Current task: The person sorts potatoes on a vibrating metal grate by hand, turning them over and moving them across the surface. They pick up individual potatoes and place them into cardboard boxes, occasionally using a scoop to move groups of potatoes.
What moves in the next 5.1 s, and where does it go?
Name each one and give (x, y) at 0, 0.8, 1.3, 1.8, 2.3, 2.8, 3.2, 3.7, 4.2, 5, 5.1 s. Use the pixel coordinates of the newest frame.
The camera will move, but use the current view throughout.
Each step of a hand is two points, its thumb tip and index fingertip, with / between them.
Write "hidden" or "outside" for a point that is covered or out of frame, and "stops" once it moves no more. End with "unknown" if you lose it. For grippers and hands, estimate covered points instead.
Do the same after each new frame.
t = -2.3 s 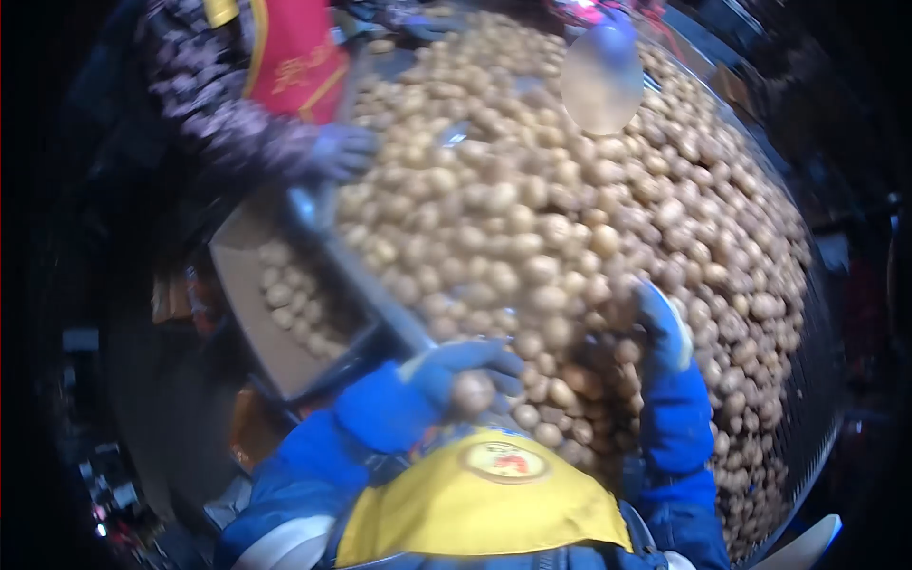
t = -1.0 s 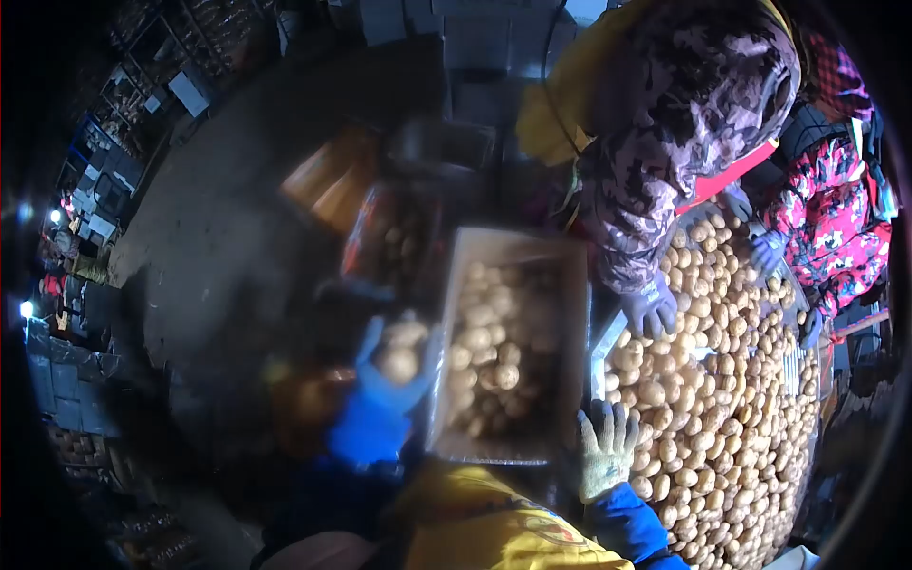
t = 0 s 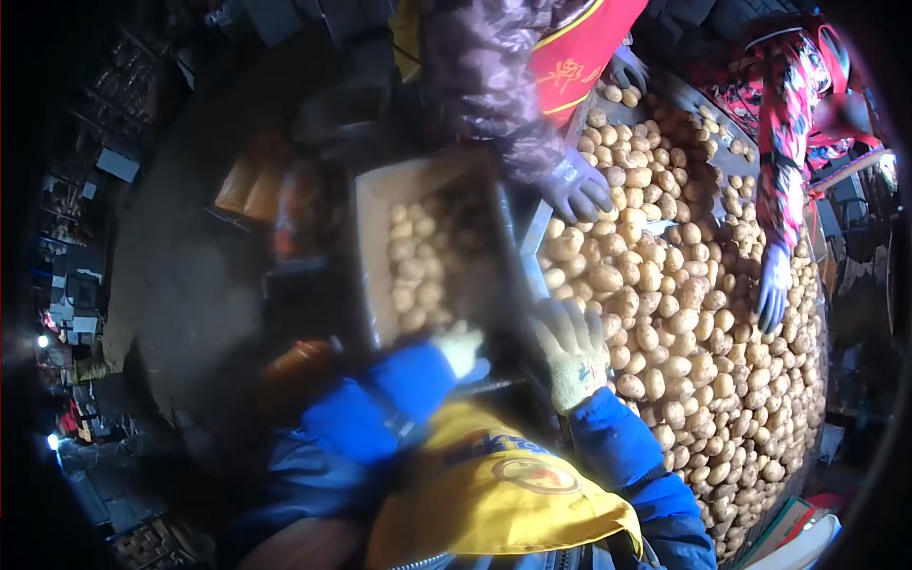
pale yellow potato: hidden hidden (454, 261) (428, 318) hidden hidden hidden hidden hidden hidden hidden
oval tan potato: hidden hidden hidden hidden hidden (462, 248) (330, 268) hidden hidden hidden hidden
left hand: (479, 362)/(476, 335) (467, 270)/(464, 255) (448, 252)/(453, 255) (440, 278)/(445, 289) (453, 252)/(458, 238) (458, 252)/(458, 252) (299, 242)/(325, 236) (502, 293)/(493, 327) (646, 471)/(675, 466) (713, 359)/(728, 340) (717, 350)/(732, 331)
right hand: (539, 354)/(534, 321) (639, 457)/(650, 437) (635, 452)/(644, 434) (619, 439)/(620, 417) (602, 443)/(607, 426) (616, 447)/(620, 428) (587, 427)/(589, 418) (619, 464)/(628, 444) (667, 535)/(685, 528) (712, 489)/(748, 478) (707, 489)/(740, 475)

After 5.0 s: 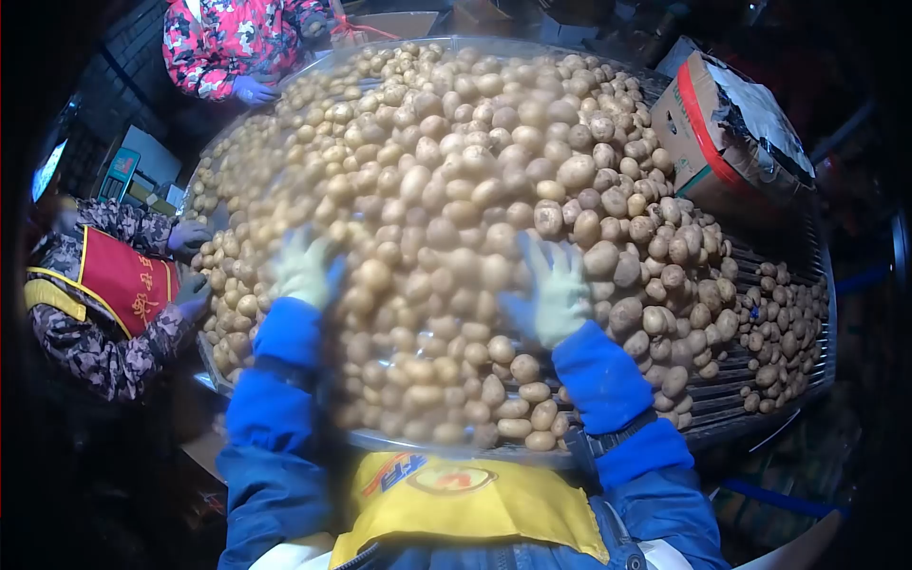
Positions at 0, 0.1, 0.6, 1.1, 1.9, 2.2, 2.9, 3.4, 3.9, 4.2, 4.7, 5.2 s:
round tan potato: hidden hidden hidden hidden hidden (348, 294) (300, 375) (222, 448) hidden hidden hidden hidden
round tan potato: hidden hidden hidden hidden hidden (474, 268) (306, 335) hidden hidden hidden hidden hidden
yellow potato: hidden hidden hidden hidden hidden hidden hidden hidden hidden (285, 296) (303, 383) (288, 387)
left hand: (338, 261)/(326, 238) (336, 251)/(325, 227) (296, 247)/(287, 231) (337, 324)/(329, 299) (378, 304)/(373, 287) (321, 274)/(354, 271) (252, 331)/(296, 314) (200, 452)/(217, 432) (255, 391)/(271, 379) (256, 355)/(286, 335) (282, 347)/(311, 346) (256, 361)/(274, 341)
right hand: (504, 302)/(517, 241) (489, 313)/(502, 254) (457, 302)/(464, 257) (476, 287)/(492, 257) (495, 306)/(505, 269) (459, 277)/(469, 256) (334, 344)/(346, 307) (384, 291)/(392, 261) (279, 285)/(272, 252) (282, 305)/(282, 274) (276, 259)/(273, 248) (299, 281)/(296, 249)

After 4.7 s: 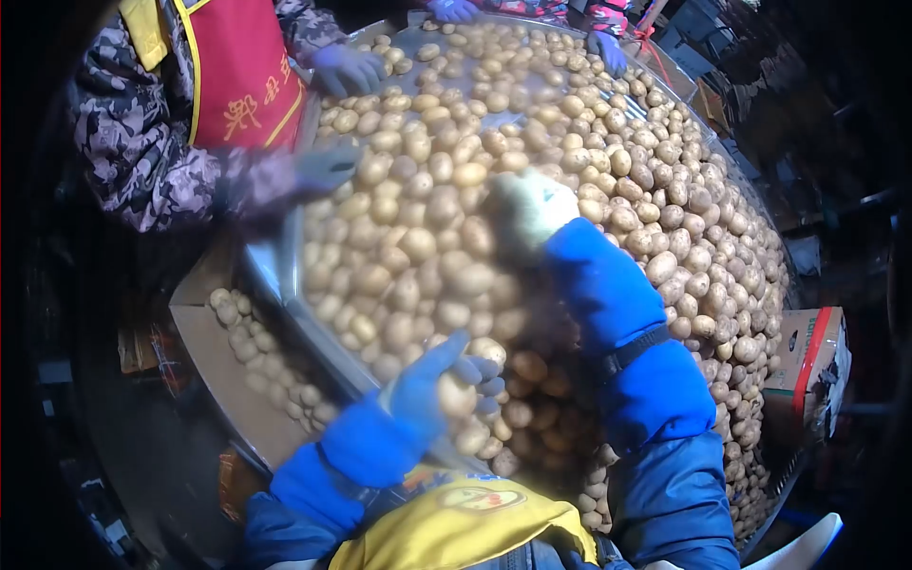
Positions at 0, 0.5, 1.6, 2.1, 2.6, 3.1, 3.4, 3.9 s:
yellow potato: (456, 395) (421, 382) hidden hidden hidden hidden hidden hidden
left hand: (450, 335)/(491, 358) (398, 327)/(427, 311) (523, 372)/(522, 372) (651, 333)/(670, 294) (622, 292)/(626, 271) (615, 423)/(629, 389) (617, 423)/(624, 397) (630, 407)/(640, 380)
right hand: (496, 219)/(495, 201) (570, 304)/(587, 264) (688, 306)/(717, 282) (658, 412)/(672, 392) (663, 462)/(693, 453) (630, 479)/(658, 455) (701, 433)/(730, 417) (684, 437)/(711, 420)

